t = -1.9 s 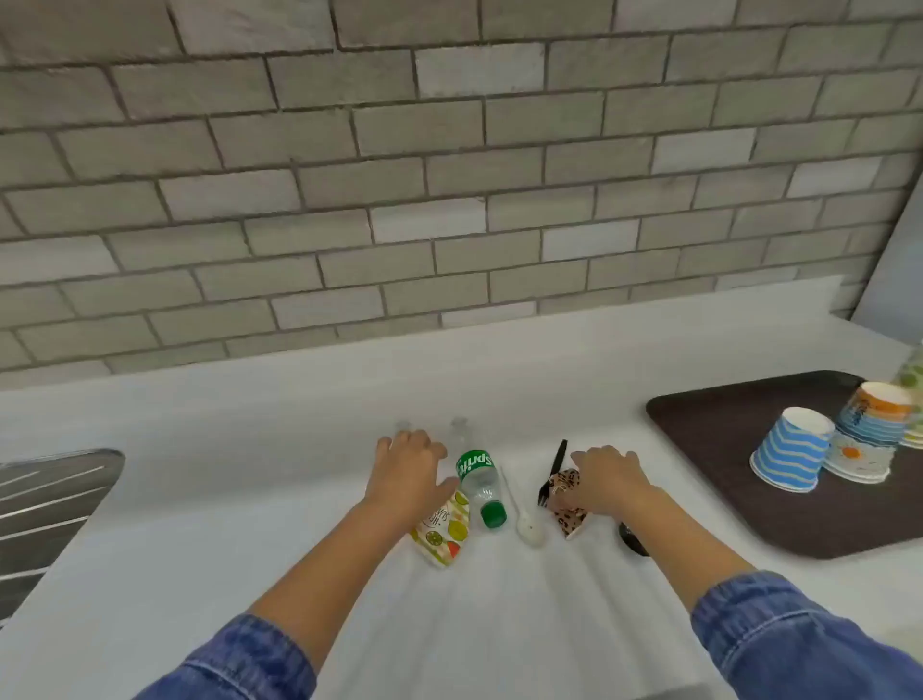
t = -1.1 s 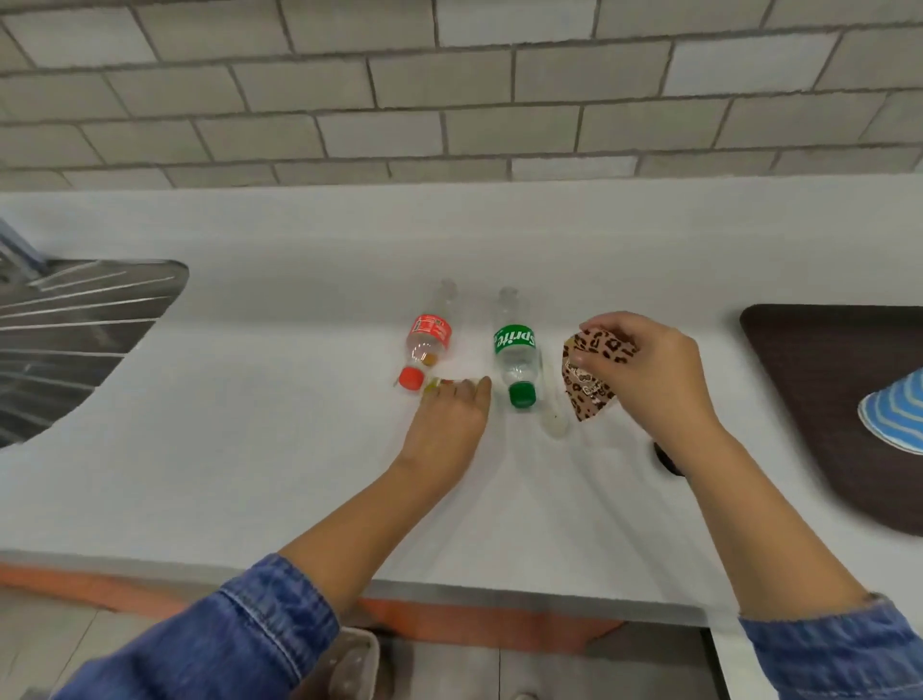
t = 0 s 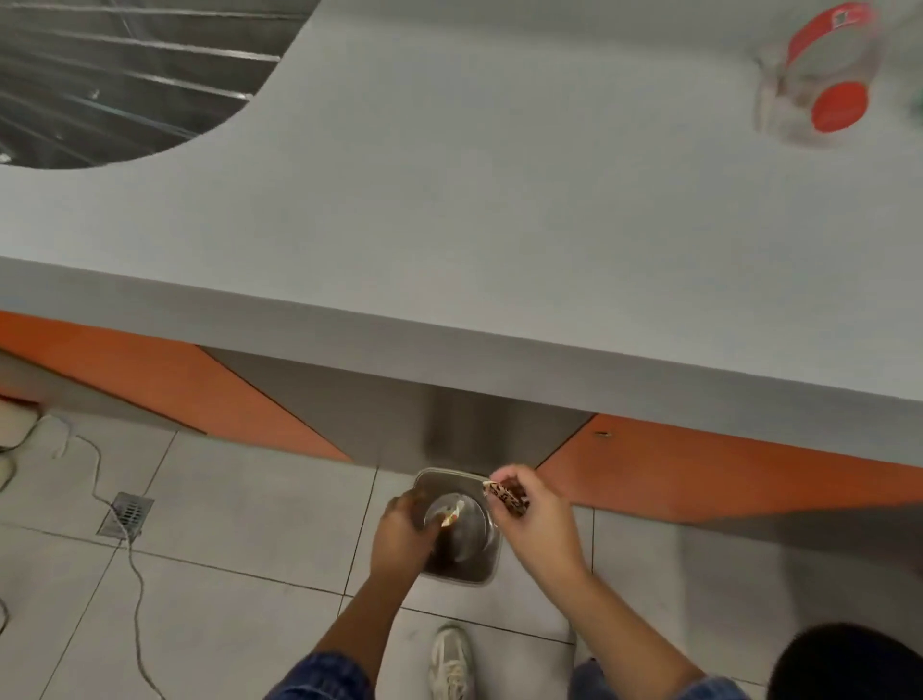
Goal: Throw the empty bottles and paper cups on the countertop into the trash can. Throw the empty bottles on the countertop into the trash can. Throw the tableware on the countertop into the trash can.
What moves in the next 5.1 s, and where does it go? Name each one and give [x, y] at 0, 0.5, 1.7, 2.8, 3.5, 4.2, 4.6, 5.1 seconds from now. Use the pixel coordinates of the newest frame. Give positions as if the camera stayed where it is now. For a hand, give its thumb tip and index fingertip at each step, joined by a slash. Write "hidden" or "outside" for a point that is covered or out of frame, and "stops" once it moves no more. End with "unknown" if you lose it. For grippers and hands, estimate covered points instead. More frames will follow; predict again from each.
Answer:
crushed green fruit-print paper cup: [447, 517] [462, 542] [462, 542] [462, 542] hidden hidden hidden hidden
crushed leopard-print paper cup: [506, 495] [453, 506] hidden hidden hidden hidden hidden hidden
clear bottle with red label and cap: [832, 51] [832, 51] outside [436, 520] [459, 552] stops
clear Sprite bottle with green cap: outside outside outside [488, 526] [461, 518] stops
white plastic spoon: [761, 89] [761, 89] [761, 89] [761, 89] [761, 89] [761, 89] [807, 52] outside
left hand: [440, 510]/[427, 492] [428, 443]/[436, 436] outside [433, 511]/[419, 500] [481, 446]/[483, 440] [921, 22]/[895, 42] [810, 77]/[771, 95] outside
right hand: [485, 498]/[485, 487] [475, 490]/[474, 448] outside [485, 538]/[501, 510] [517, 487]/[517, 469] outside outside outside

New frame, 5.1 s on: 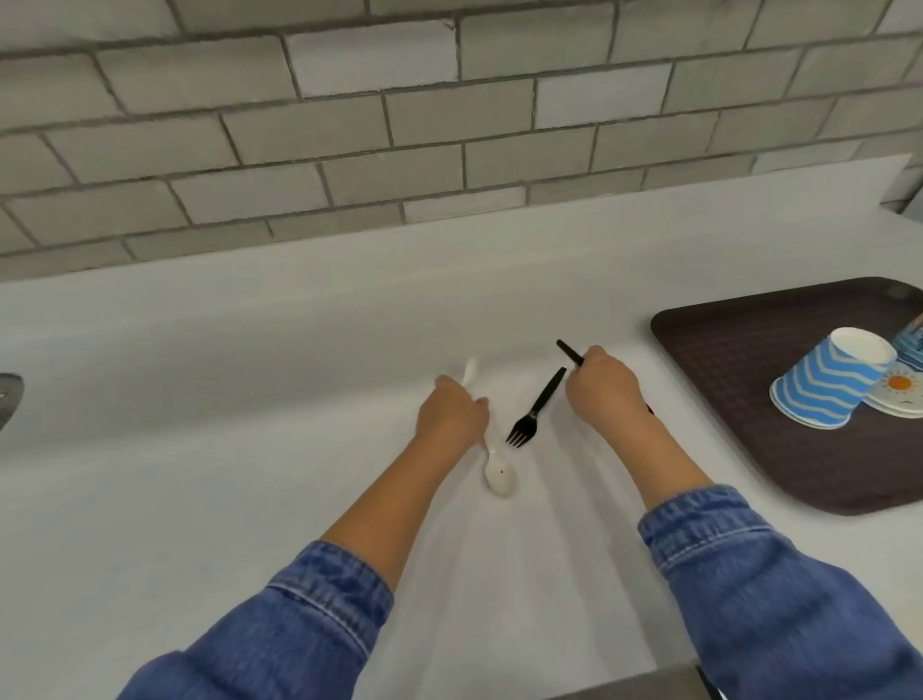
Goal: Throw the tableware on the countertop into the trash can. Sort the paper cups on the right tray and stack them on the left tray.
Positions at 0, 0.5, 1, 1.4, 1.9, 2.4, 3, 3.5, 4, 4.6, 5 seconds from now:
white plastic spoon: [467, 375] [431, 412] [167, 620] outside outside hidden hidden hidden hidden hidden hidden
white plastic spoon: [495, 460] [420, 434] outside outside outside hidden hidden hidden hidden hidden hidden
black plastic spoon: [581, 361] [516, 392] [182, 668] outside outside hidden hidden hidden hidden hidden hidden
black plastic fork: [537, 408] [534, 441] [195, 639] outside outside hidden hidden hidden hidden hidden hidden
left hand: [479, 398]/[453, 396] [435, 417]/[422, 424] [111, 660]/[152, 696] outside outside outside outside outside outside outside outside
right hand: [585, 376]/[586, 372] [518, 409]/[521, 416] [228, 584]/[186, 571] outside outside outside outside outside outside outside outside

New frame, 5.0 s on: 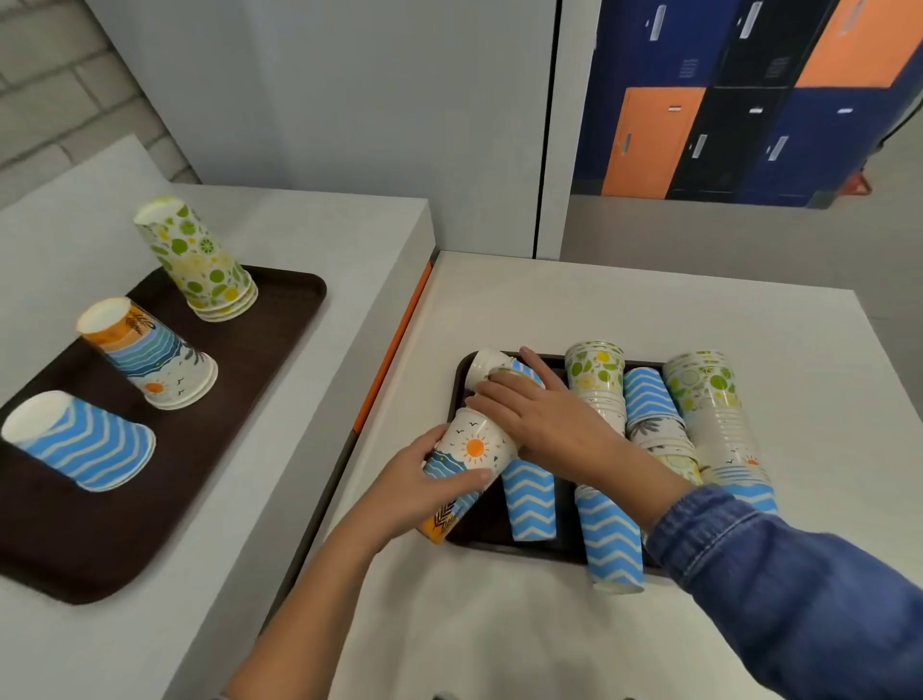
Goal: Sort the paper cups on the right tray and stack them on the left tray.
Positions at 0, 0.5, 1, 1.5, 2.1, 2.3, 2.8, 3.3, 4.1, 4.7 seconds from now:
short stack of beach-print paper cups: [461, 469] [435, 474] [474, 467] [492, 444] [481, 432] stops
short stack of green fruit-print paper cups: [519, 381] [546, 349] [547, 409] [566, 422] [587, 405] [576, 410] [528, 452] [533, 465] stops
blue wave-print paper cup: [529, 501] [529, 501] [529, 501] [529, 501] [522, 489] [518, 488] [472, 496] stops
blue wave-print paper cup: [525, 374] [525, 374] [525, 374] [525, 374] [525, 374] [525, 374] [525, 374] [525, 374] [519, 362] [547, 381]
short stack of beach-print paper cups: [487, 367] [487, 367] [487, 367] [487, 367] [487, 367] [487, 367] [487, 367] [487, 367] [486, 340] [515, 363]
left hand: [487, 473]/[462, 426] [445, 505]/[419, 453] [457, 453]/[471, 421] [500, 456]/[503, 391] [547, 513]/[499, 483] [524, 522]/[493, 477] [480, 505]/[459, 449] [493, 505]/[469, 437] [464, 370]/[461, 329] [485, 352]/[518, 319]
right hand: [526, 449]/[475, 399] [540, 396]/[558, 334] [542, 455]/[553, 400] [544, 456]/[569, 403] [558, 440]/[587, 390] [551, 441]/[584, 392] [504, 477]/[532, 430] [580, 462]/[589, 403] [508, 390]/[516, 351] [533, 407]/[534, 354]

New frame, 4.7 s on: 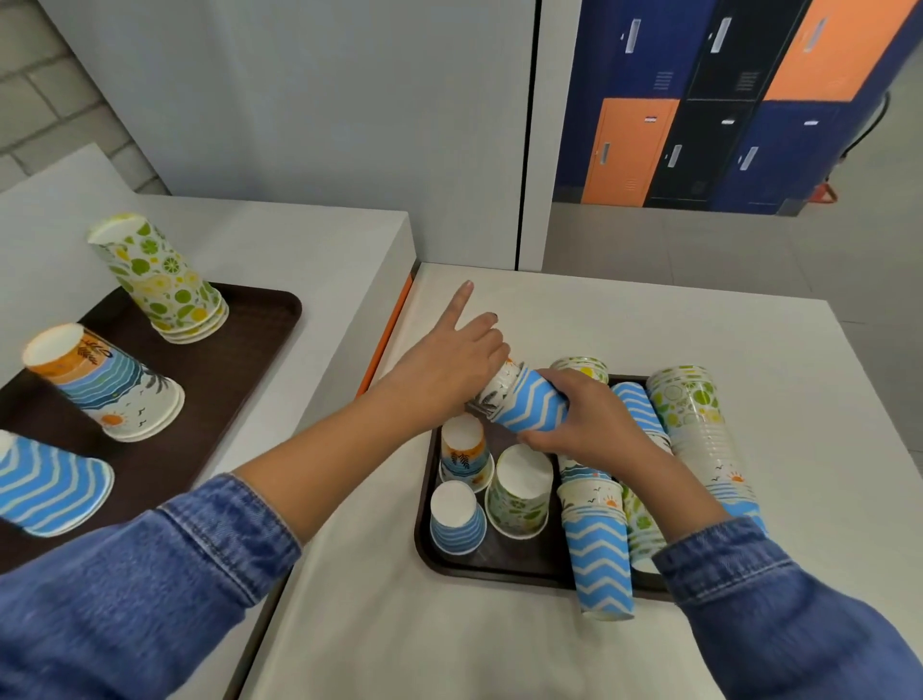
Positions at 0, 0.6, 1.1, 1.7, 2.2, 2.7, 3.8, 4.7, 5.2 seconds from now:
blue wave-print paper cup: [532, 404] [550, 431] [553, 424] [465, 489] [453, 538] [466, 523] [466, 523] [466, 523] hidden
short stack of beach-print paper cups: [499, 387] [460, 385] [452, 370] [458, 424] [463, 451] stops
stack of blue wave-print paper cups: [598, 563] [598, 563] [598, 563] [598, 563] [598, 563] [598, 563] [580, 498] [645, 405] [580, 396]
stack of beach-print paper cups: [588, 485] [588, 485] [588, 485] [588, 485] [588, 485] [588, 485] [575, 440] [559, 387] [552, 496]
stack of green fruit-print paper cups: [583, 371] [583, 371] [583, 371] [583, 371] [583, 371] [583, 371] [566, 375] [477, 367] [469, 536]
left hand: [469, 375]/[501, 340] [470, 421]/[446, 385] [476, 396]/[447, 367] [479, 448]/[468, 426] [421, 441]/[421, 396] [429, 412]/[430, 394] [547, 358]/[559, 329] [482, 412]/[502, 340] [501, 541]/[495, 510]
right hand: [519, 432]/[519, 376] [535, 450]/[538, 404] [538, 438]/[550, 393] [468, 516]/[449, 441] [463, 516]/[438, 491] [577, 537]/[624, 526] [555, 510]/[595, 499] [626, 408]/[667, 376] [572, 353]/[561, 355]

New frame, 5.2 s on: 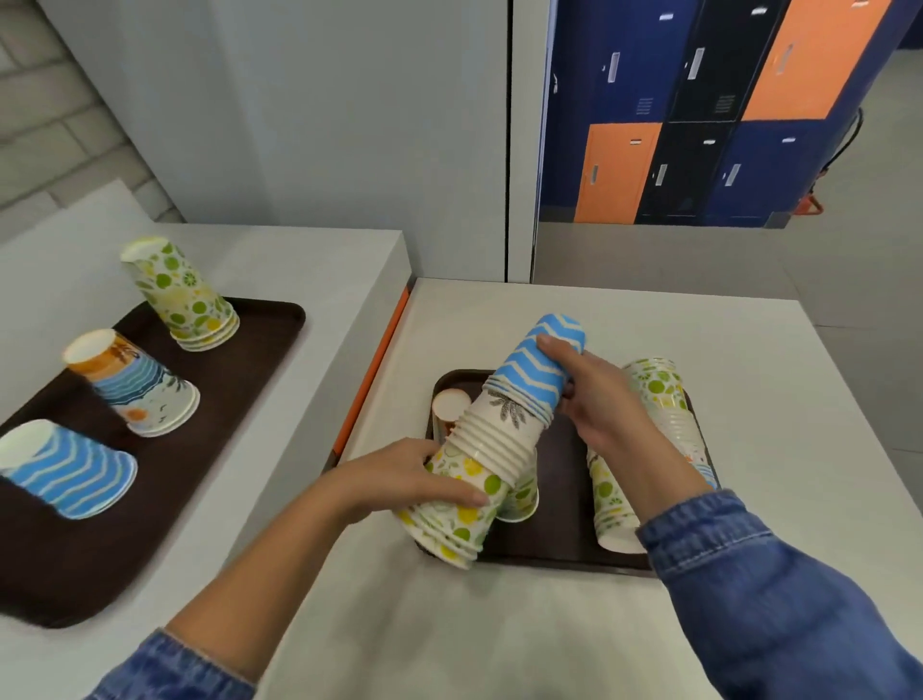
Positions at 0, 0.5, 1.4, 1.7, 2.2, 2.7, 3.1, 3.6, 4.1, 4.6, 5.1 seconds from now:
stack of blue wave-print paper cups: [538, 368] [513, 319] [446, 499] [448, 505] [455, 509] stops
stack of beach-print paper cups: [499, 429] [465, 428] [318, 395] [323, 384] [405, 354] [428, 369] [432, 378] [489, 333] [447, 421] [458, 418] [469, 415]
stack of green fruit-print paper cups: [453, 505] [433, 538] [332, 518] [341, 506] [384, 475] [389, 478] [392, 473] [368, 463] [334, 404] [443, 391] [541, 437]
left hand: [479, 504]/[476, 481] [453, 537]/[452, 502] [346, 512]/[354, 483] [352, 497]/[357, 475] [408, 469]/[401, 442] [416, 477]/[404, 451] [425, 478]/[406, 452] [387, 491]/[369, 466] [352, 415]/[352, 414] [479, 413]/[434, 378] [571, 469]/[516, 423]
right hand: [539, 339]/[531, 343] [512, 289]/[510, 292] [420, 520]/[439, 468] [411, 499]/[452, 429] [386, 373]/[423, 338] [410, 377]/[439, 356] [421, 384]/[436, 369] [468, 335]/[490, 322] [432, 449]/[456, 393] [550, 397]/[550, 362] [616, 393]/[622, 390]

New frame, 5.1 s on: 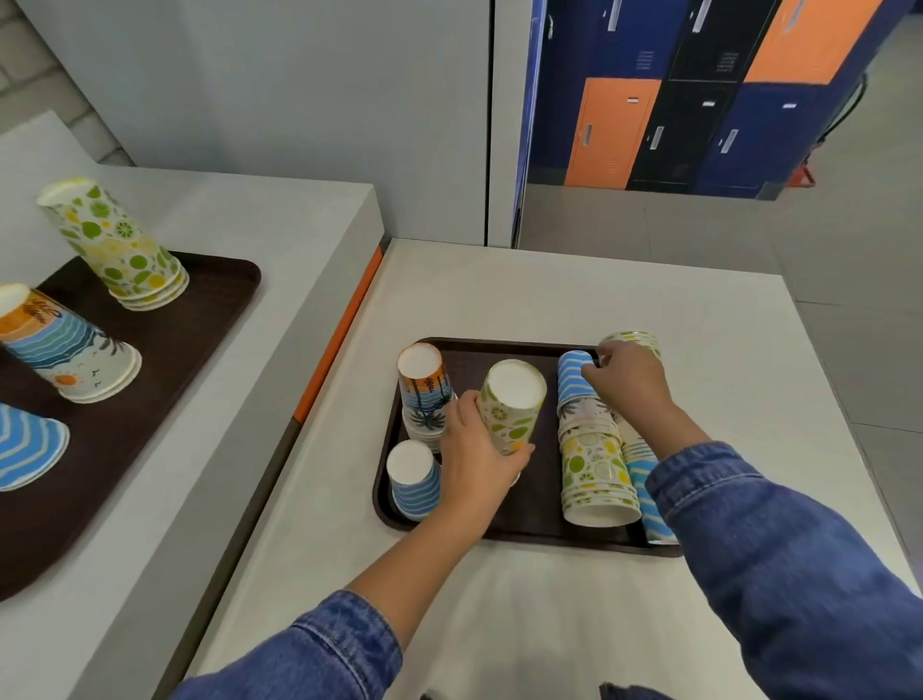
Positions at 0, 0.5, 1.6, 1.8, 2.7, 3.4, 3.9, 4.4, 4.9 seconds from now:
stack of green fruit-print paper cups: [509, 411] [490, 439] stops
stack of blue wave-print paper cups: [575, 377] [575, 377] [595, 329] [584, 287] [482, 188] [428, 467] stops
stack of beach-print paper cups: [586, 416] [586, 416] [592, 383] [583, 356] [577, 329] [561, 360] [504, 330] [364, 200] [420, 369]
stack of green fruit-print paper cups: [597, 478] [597, 478] [591, 440] [585, 422] [580, 452] [558, 495] [516, 471] [542, 390] [487, 379]
left hand: [537, 445]/[483, 396] [543, 422]/[460, 365] [623, 343]/[584, 330] [623, 298]/[586, 285] [528, 186]/[462, 151] [460, 494]/[416, 433] [551, 338]/[507, 292] [395, 179]/[362, 167] [451, 376]/[409, 333]
right hand: [589, 367]/[596, 364] [591, 424]/[624, 421] [569, 418]/[599, 425] [560, 404]/[597, 387] [553, 437]/[579, 384] [531, 483]/[560, 415] [493, 453]/[518, 382] [515, 423]/[541, 370] [470, 417]/[504, 361]

